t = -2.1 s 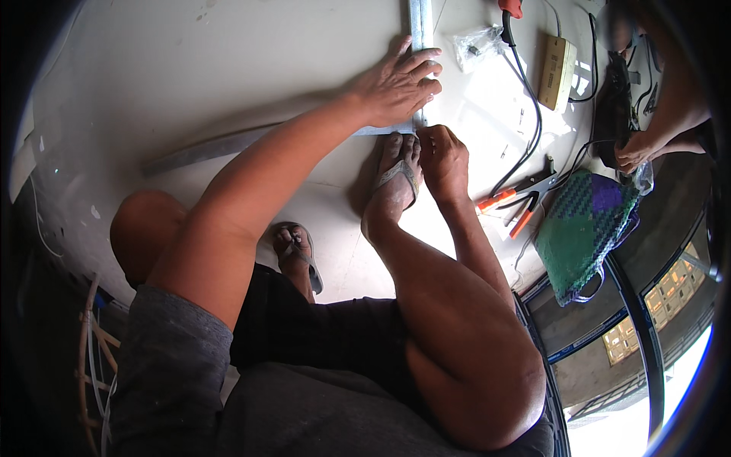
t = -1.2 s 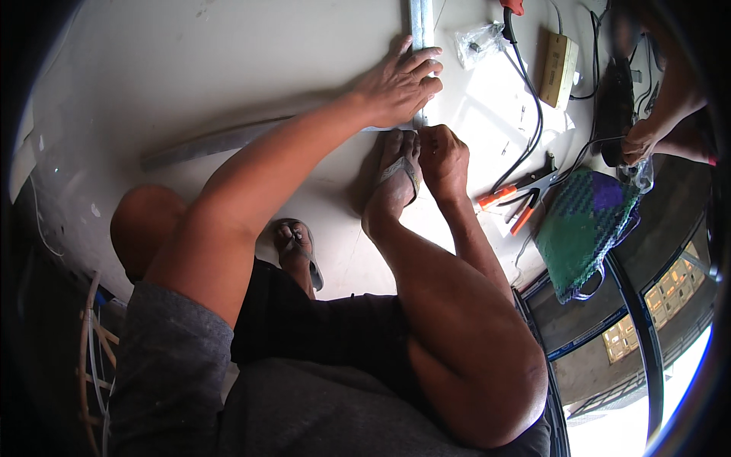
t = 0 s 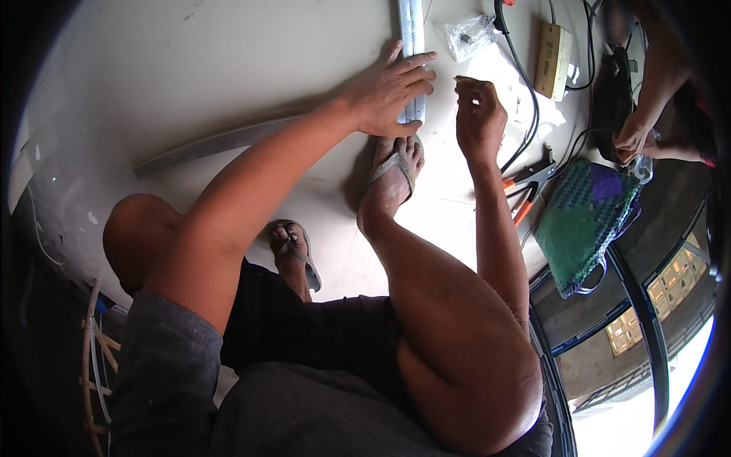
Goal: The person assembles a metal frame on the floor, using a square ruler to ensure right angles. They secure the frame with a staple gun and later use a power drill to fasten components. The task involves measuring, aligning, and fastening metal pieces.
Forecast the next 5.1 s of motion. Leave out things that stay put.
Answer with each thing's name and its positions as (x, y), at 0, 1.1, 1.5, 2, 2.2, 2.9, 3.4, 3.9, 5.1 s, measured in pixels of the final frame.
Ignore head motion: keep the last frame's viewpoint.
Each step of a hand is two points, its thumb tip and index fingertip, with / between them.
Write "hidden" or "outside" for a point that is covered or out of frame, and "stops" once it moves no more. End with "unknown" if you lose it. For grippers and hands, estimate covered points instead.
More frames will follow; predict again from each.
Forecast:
L-shaped metal frame: (411, 112) (370, 117) (377, 118) (375, 118) (374, 118) (363, 116) stops
small metal rivet: (457, 78) hidden hidden hidden hidden (402, 108) stops
left hand: (416, 119)/(423, 91) (419, 32)/outside (414, 34)/outside unknown
right hand: (459, 85)/(459, 83) outside outside (407, 125)/(405, 123) (406, 124)/(404, 122) (411, 108)/(413, 108) (409, 107)/(413, 109) (406, 115)/(406, 117) (405, 122)/(403, 119)

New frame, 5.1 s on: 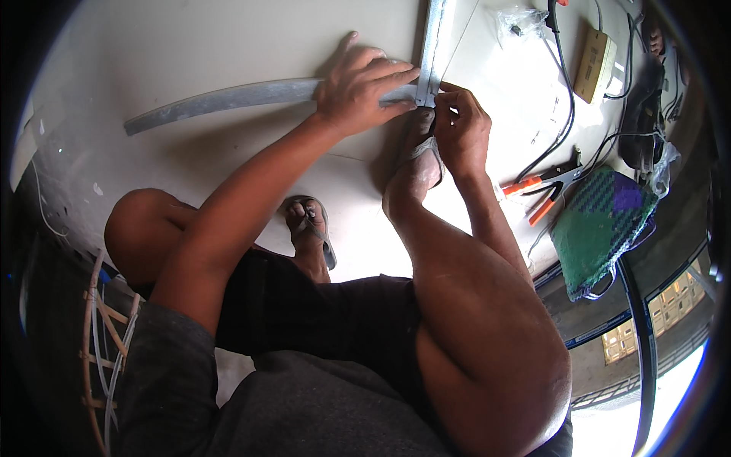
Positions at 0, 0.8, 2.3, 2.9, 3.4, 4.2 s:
small metal rivet: (439, 91) (438, 90) (430, 115) (428, 100) hidden hidden
right hand: (442, 104)/(440, 100) (441, 102)/(440, 97) (437, 128)/(434, 114) (429, 113)/(431, 107) (424, 111)/(425, 109) (419, 115)/(419, 106)

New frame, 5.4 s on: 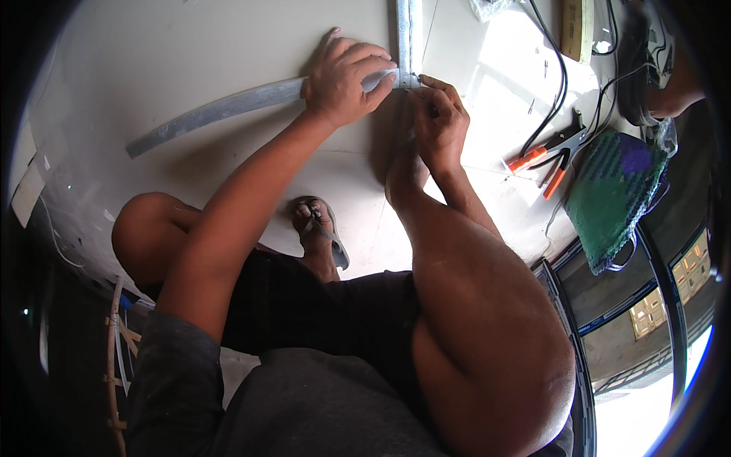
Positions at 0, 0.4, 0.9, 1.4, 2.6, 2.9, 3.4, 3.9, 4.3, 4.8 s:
L-shaped metal frame: (382, 79) (395, 81) (397, 81) (395, 80) (399, 79) (384, 74) (396, 70) (419, 77) (406, 81) (409, 84)
left hand: (391, 78)/(389, 69) (397, 68)/(382, 65) (403, 70)/(384, 67) (404, 71)/(385, 68) (393, 58)/(381, 61) (372, 74)/(368, 52) (379, 91)/(373, 69) (398, 55)/(408, 39) (447, 53)/(451, 62) (445, 62)/(455, 68)
right hand: (419, 99)/(418, 91) (415, 90)/(418, 85) (415, 90)/(414, 85) (415, 90)/(415, 90) (418, 96)/(427, 87) (425, 88)/(433, 80) (450, 68)/(451, 57) (456, 83)/(461, 75) (449, 80)/(453, 77) (454, 78)/(452, 82)

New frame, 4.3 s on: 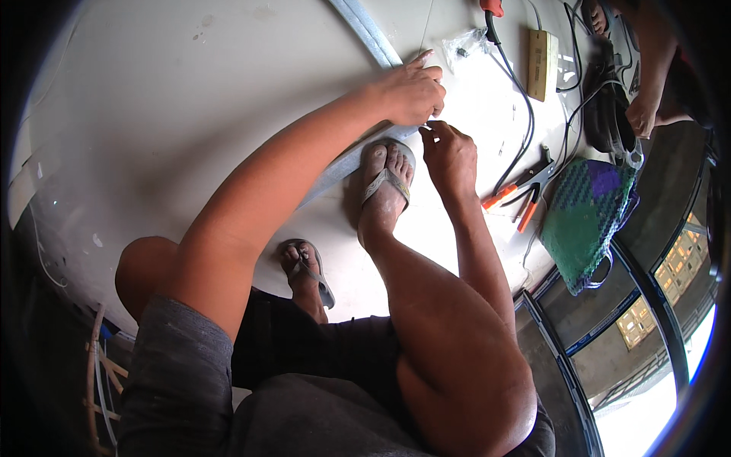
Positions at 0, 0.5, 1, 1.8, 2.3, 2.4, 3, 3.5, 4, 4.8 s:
orange-handled rivet gun: (527, 185) (527, 185) (527, 185) (527, 185) (527, 185) (527, 185) (527, 185) (527, 185) (530, 181) (487, 186)
left hand: (426, 106)/(429, 113) (424, 114)/(433, 119) (424, 114)/(433, 119) (420, 107)/(430, 117) (421, 106)/(433, 116) (419, 105)/(432, 116) (419, 107)/(428, 115) (418, 103)/(429, 113) (377, 103)/(388, 89) (495, 203)/(477, 172)
right hand: (427, 131)/(431, 127) (431, 129)/(430, 133) (428, 132)/(431, 137) (426, 133)/(424, 132) (423, 132)/(428, 136) (425, 131)/(429, 136) (424, 129)/(425, 130) (420, 134)/(423, 128) (523, 187)/(541, 191) (493, 241)/(495, 232)

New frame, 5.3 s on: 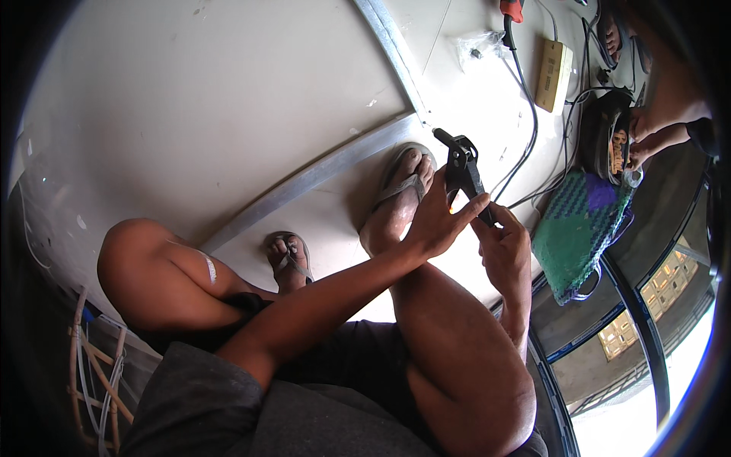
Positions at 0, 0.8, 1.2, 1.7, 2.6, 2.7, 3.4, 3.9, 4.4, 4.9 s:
orange-handled rivet gun: (466, 175) (461, 169) (454, 171) (454, 178) (446, 173) (447, 173) (446, 175) (446, 171) (456, 183) (452, 178)
left hand: (487, 201)/(459, 171) (485, 191)/(459, 167) (476, 177)/(465, 170) (474, 187)/(464, 186) (458, 195)/(450, 197) (461, 198)/(451, 198) (464, 193)/(444, 182) (458, 199)/(444, 193) (475, 210)/(440, 195) (472, 193)/(445, 202)
right hand: (474, 216)/(478, 208) (471, 216)/(474, 206) (466, 207)/(472, 197) (449, 243)/(472, 189) (434, 224)/(434, 205) (436, 231)/(438, 211) (439, 236)/(440, 206) (435, 208)/(432, 191) (454, 253)/(447, 205) (452, 240)/(445, 215)

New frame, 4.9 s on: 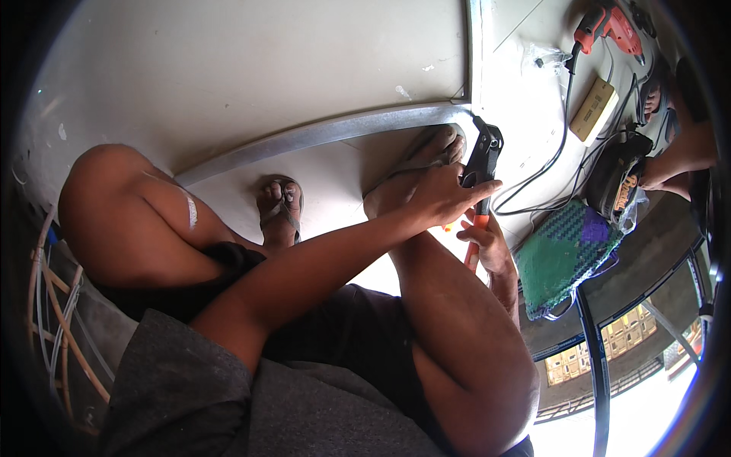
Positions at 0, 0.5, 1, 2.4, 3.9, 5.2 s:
orange-handled rivet gun: (482, 169) (480, 167) (478, 164) (501, 186) (499, 167) (471, 156)
left hand: (497, 189)/(461, 189) (497, 186)/(465, 194) (489, 182)/(459, 193) (501, 200)/(483, 198) (503, 182)/(485, 179) (481, 179)/(465, 182)
right hand: (461, 230)/(457, 203) (448, 219)/(449, 206) (448, 212)/(448, 201) (484, 247)/(478, 232) (486, 228)/(479, 215) (445, 202)/(463, 177)

